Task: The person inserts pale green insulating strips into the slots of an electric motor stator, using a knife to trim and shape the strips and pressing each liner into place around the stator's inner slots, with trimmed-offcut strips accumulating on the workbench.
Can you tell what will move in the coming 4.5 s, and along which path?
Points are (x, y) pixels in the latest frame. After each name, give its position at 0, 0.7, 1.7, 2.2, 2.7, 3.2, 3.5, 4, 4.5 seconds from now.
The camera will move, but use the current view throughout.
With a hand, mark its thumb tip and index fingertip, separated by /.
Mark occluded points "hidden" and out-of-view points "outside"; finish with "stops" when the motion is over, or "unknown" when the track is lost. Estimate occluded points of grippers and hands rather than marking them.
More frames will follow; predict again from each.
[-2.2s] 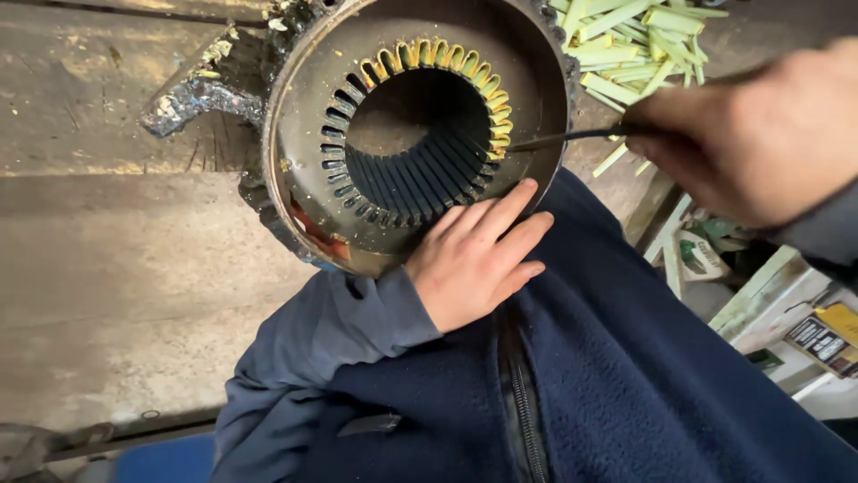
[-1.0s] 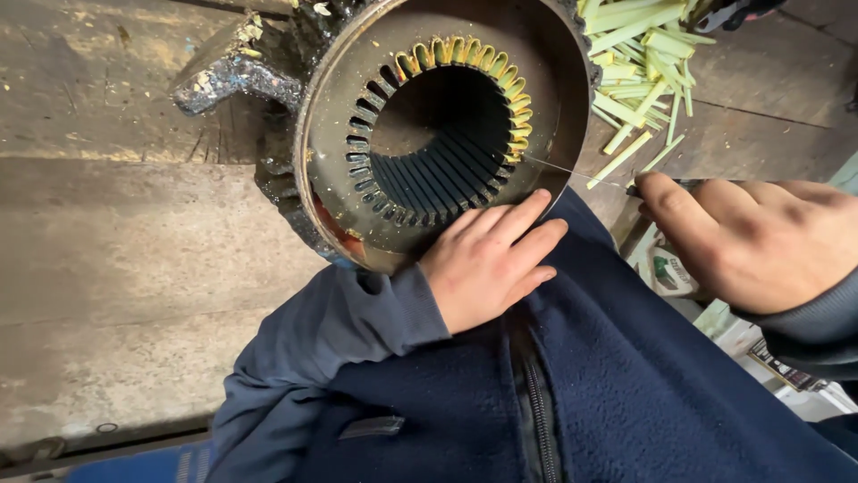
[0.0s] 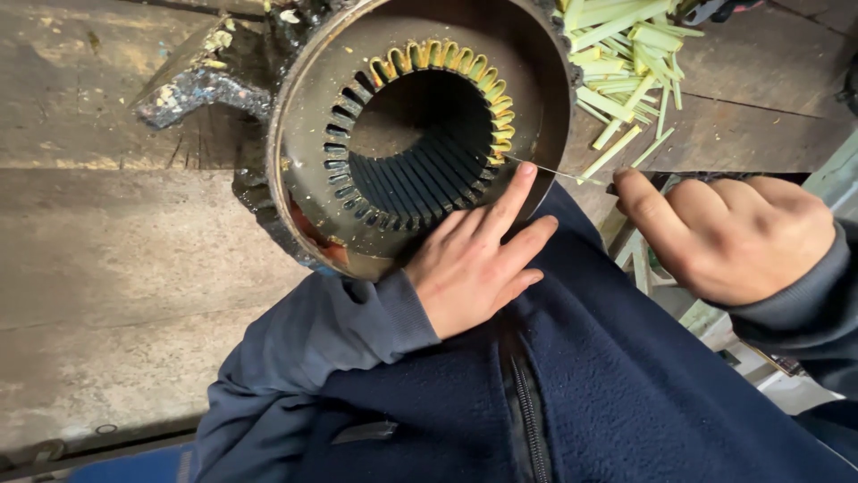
black-handled knife: (613, 188) (601, 192) (529, 228) (521, 230) (498, 235) (435, 224) (420, 216) (434, 226) (555, 252)
left hand: (532, 278)/(548, 223) (531, 275)/(543, 237) (531, 306)/(497, 313) (512, 303)/(489, 314) (506, 99)/(506, 88) outside outside outside outside
right hand: (664, 206)/(633, 168) (641, 199)/(627, 171) (535, 247)/(528, 248) (530, 244)/(521, 245) (505, 245)/(485, 245) (440, 235)/(419, 255) (418, 227)/(388, 247) (428, 232)/(424, 269) (568, 277)/(572, 277)

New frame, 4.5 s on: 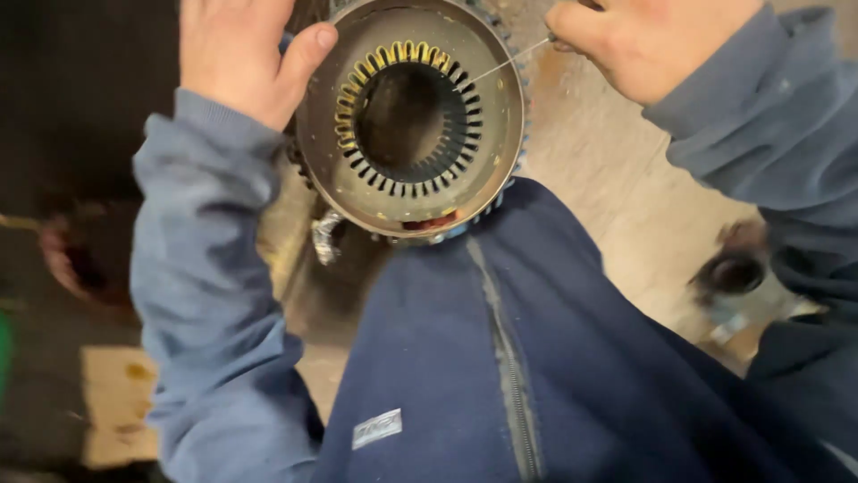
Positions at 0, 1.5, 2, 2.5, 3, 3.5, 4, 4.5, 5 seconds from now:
black-handled knife: (547, 42) outside outside outside outside outside (467, 19) (460, 39) (451, 43)
left hand: (324, 49)/outside (581, 48)/(519, 17) (557, 41)/(528, 32) (553, 39)/(525, 27) (562, 36)/(534, 12) (560, 37)/(532, 12) (588, 63)/(571, 40) (602, 80)/(580, 57) (603, 84)/(580, 53)
right hand: (581, 35)/(586, 29) outside outside outside outside outside outside (501, 15)/outside (481, 29)/(452, 6)

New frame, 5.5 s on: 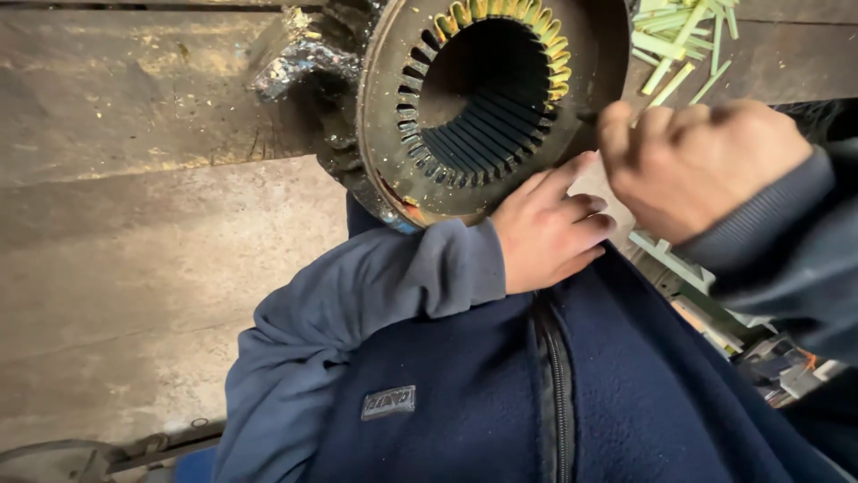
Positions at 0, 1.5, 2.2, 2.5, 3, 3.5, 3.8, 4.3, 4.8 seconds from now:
black-handled knife: (590, 117) hidden (679, 135) (674, 143) (650, 162) (644, 129) hidden hidden hidden
left hand: (595, 254)/(608, 226) (602, 261)/(610, 251) (606, 255)/(615, 242) (608, 250)/(613, 242) (602, 260)/(605, 251) (593, 268)/(600, 258) (596, 263)/(612, 248) (607, 259)/(624, 243) (590, 257)/(613, 242)
right hand: (633, 136)/(648, 115) (628, 136)/(656, 123) (741, 169)/(697, 140) (731, 177)/(693, 140) (699, 213)/(662, 167) (703, 173)/(662, 118) (604, 139)/(638, 148) (593, 74)/(625, 65) (688, 133)/(709, 110)

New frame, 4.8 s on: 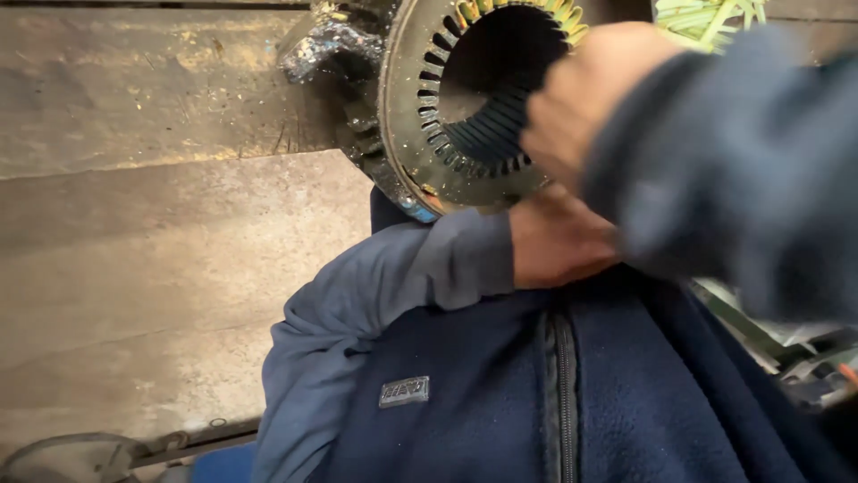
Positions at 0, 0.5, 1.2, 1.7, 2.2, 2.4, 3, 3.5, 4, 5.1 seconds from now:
black-handled knife: hidden (726, 126) (679, 112) (684, 112) (684, 104) (686, 102) (665, 102) (617, 104) (569, 99) (667, 157)
left hand: (606, 257)/(630, 242) (612, 266)/(625, 255) (614, 265)/(634, 252) (616, 267)/(631, 258) (616, 267)/(633, 257) (615, 267)/(633, 256) (613, 271)/(630, 261) (611, 275)/(630, 265) (611, 288)/(622, 278) (642, 251)/(662, 223)
right hand: (702, 126)/(723, 104) (785, 145)/(744, 112) (724, 121)/(706, 90) (727, 122)/(707, 92) (732, 117)/(703, 88) (736, 112)/(706, 84) (724, 126)/(695, 83) (670, 128)/(685, 131) (614, 119)/(605, 97) (698, 191)/(699, 159)

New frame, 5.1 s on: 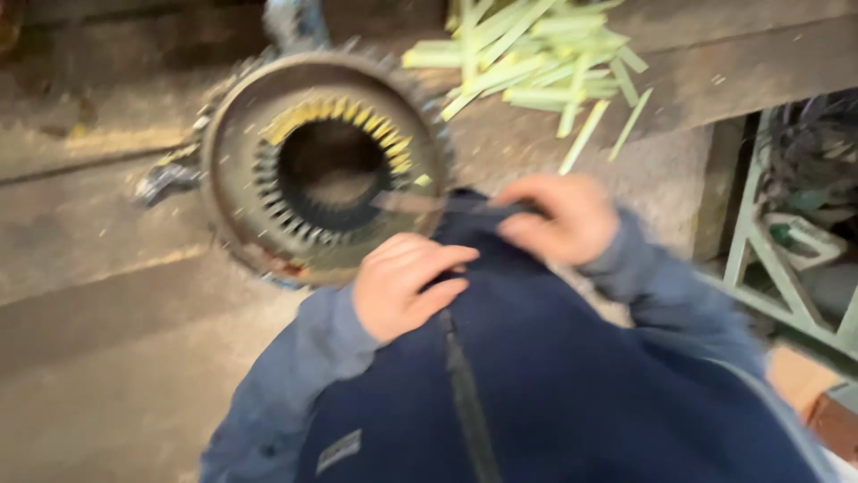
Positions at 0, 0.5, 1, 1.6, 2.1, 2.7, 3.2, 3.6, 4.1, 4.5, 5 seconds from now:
black-handled knife: (469, 205) (466, 258) (371, 312) (269, 246) (296, 229) (317, 228) (318, 226) (298, 218) (299, 163) (379, 159) (390, 183)
red and blue cutting pliers: hidden outside outside outside (497, 148) (484, 160) (463, 157) (438, 164) (431, 172) (534, 153) (567, 158)
pale green insulating strip: hidden hidden hidden hidden hidden hidden (351, 178) (344, 178) (363, 190) (377, 169) (378, 173)
left hand: (462, 289)/(467, 262) (503, 235)/(497, 206) (407, 271)/(402, 249) (322, 218)/(320, 213) (337, 218)/(329, 216) (343, 227)/(336, 224) (344, 226)/(335, 220) (332, 216)/(329, 214) (310, 189)/(321, 176) (376, 186)/(369, 158) (355, 188)/(357, 181)
right hand: (505, 229)/(497, 202) outside outside outside (480, 179)/(565, 73) (463, 177)/(549, 113) (441, 169)/(521, 109) (416, 178)/(478, 121) (402, 191)/(439, 139) (543, 176)/(655, 91) (595, 167)/(674, 114)

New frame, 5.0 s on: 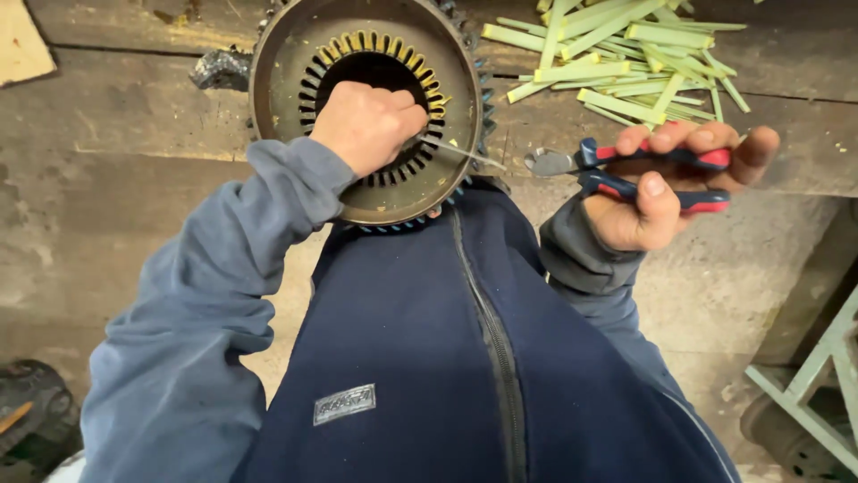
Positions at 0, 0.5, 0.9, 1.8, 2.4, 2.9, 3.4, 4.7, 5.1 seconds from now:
black-handled knife: (436, 142) (394, 178) (218, 169) (607, 118) (580, 158) (497, 176) (499, 183) (485, 109) (513, 101)
red and blue cutting pliers: (630, 170) (649, 173) (659, 175) (809, 91) (806, 76) stops
pale green insulating strip: (418, 117) (408, 110) (366, 155) hidden hidden hidden hidden hidden hidden
left hand: (400, 137)/(404, 130) (358, 143)/(377, 126) (308, 159)/(306, 152) (598, 131)/(619, 91) (607, 191)/(623, 122) (404, 214)/(401, 166) (463, 232)/(487, 151) (453, 203)/(460, 126) (439, 199)/(464, 162)
right hand: (651, 177)/(766, 138) (672, 175)/(792, 138) (686, 170)/(781, 132) (760, 97)/(794, 55) (560, 220)/(562, 175) (537, 219)/(538, 183) (522, 227)/(515, 193) (508, 129)/(511, 102) (549, 121)/(537, 88)

